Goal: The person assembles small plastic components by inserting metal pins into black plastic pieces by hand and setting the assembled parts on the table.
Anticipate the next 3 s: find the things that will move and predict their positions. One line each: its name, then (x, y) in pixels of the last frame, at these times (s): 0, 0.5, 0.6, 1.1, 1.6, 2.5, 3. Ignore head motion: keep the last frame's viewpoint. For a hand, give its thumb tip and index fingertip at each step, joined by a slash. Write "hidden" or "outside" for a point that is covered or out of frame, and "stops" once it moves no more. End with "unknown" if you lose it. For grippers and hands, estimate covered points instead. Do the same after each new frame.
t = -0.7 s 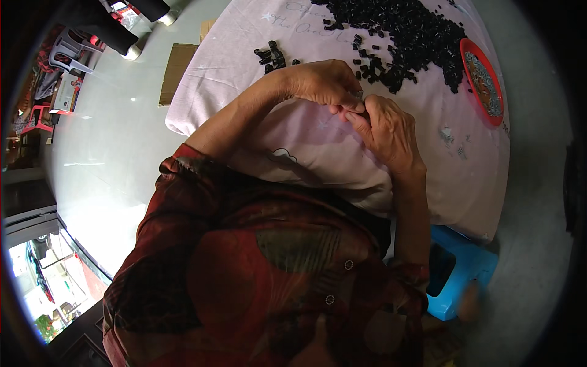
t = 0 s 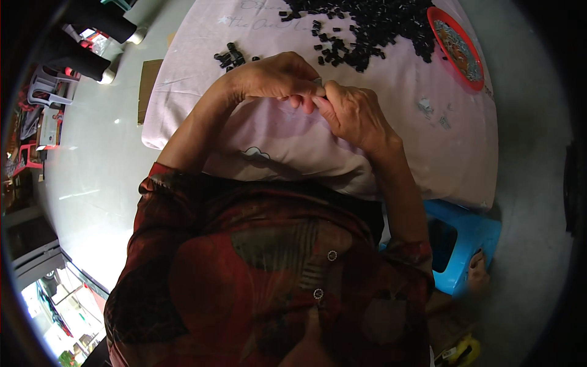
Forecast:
small black plastic piece: (323, 92) (256, 63) (254, 62) hidden hidden hidden hidden
left hand: (322, 93)/(315, 103) (254, 60)/(249, 57) (247, 55)/(246, 50) (323, 50)/(323, 47) (348, 61)/(351, 59) (352, 65)/(355, 59) (351, 64)/(354, 55)
right hand: (315, 98)/(330, 97) (422, 91)/(429, 96) (422, 91)/(427, 97) (423, 88)/(425, 89) (377, 60)/(373, 57) (372, 61)/(368, 60) (371, 62)/(369, 59)

